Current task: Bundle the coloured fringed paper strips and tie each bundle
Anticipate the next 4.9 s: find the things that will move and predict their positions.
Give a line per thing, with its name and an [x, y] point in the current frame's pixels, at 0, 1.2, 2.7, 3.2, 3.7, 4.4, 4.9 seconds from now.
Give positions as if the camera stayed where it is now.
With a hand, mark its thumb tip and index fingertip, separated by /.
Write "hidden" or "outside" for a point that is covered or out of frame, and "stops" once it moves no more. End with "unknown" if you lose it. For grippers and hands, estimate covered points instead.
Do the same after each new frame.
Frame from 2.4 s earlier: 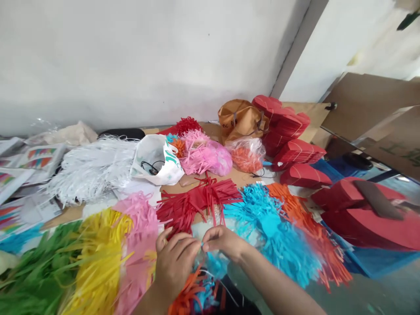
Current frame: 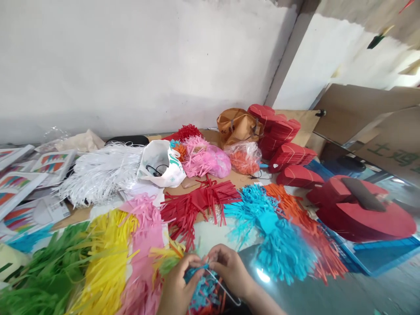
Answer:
blue fringed paper bundle: [202, 287] [208, 274] [205, 275] [202, 275] [198, 286] [187, 274] hidden
white string: [222, 287] [228, 281] [285, 256] [214, 254] [198, 250] hidden hidden
left hand: [203, 268]/[201, 261] [209, 251]/[207, 258] [203, 254]/[203, 255] [194, 250]/[194, 249] [194, 260]/[191, 258] [185, 260]/[191, 259] unknown
right hand: [207, 267]/[208, 260] [214, 255]/[211, 256] unknown

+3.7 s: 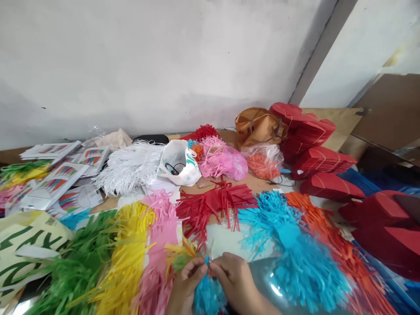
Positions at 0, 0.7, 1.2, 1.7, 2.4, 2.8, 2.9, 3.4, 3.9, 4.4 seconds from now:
blue fringed paper bundle: [209, 292] [198, 275] hidden hidden hidden [187, 251] stops
red fringed paper bundle: [217, 199] [217, 199] [217, 194] [213, 187] [217, 201] [217, 224] [217, 224] [222, 228] [220, 237] [227, 231]
left hand: [206, 265]/[203, 261] [196, 261]/[203, 261] unknown

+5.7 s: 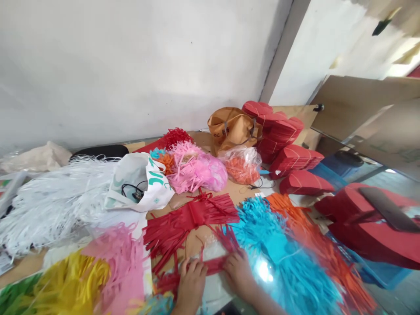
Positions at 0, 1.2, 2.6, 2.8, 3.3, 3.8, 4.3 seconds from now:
right hand: [225, 271]/[223, 270] [220, 263]/[219, 264] [221, 262]/[220, 263] [220, 259]/[221, 262] [217, 261]/[218, 262] [223, 259]/[225, 262] [221, 258]/[223, 259]

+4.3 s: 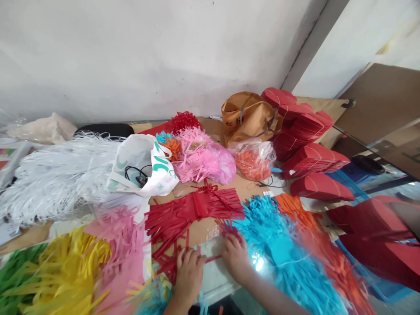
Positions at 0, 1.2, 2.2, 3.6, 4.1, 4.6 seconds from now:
red fringed paper bundle: [211, 259] outside hidden outside outside outside
left hand: [202, 259]/[206, 259] outside unknown
right hand: [221, 250]/[222, 252] outside [217, 249]/[212, 251] outside outside outside

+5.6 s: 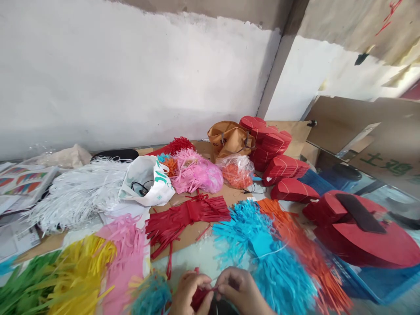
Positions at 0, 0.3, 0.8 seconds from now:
red fringed paper bundle: [199, 297] [194, 306] outside
left hand: [208, 289]/[210, 285] [210, 296]/[206, 299] [204, 302]/[211, 303]
right hand: [216, 287]/[216, 290] [218, 292]/[217, 299] [217, 298]/[214, 301]

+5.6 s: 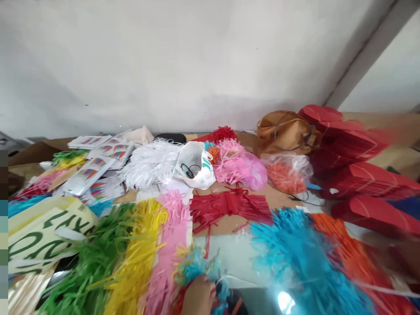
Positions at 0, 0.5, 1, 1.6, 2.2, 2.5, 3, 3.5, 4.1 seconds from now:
red fringed paper bundle: [187, 296] hidden hidden [196, 277] stops
pink fringed paper sheet: [172, 241] [174, 242] [165, 225] [203, 232] [245, 256] [236, 259] [237, 260] [238, 258] [243, 255]

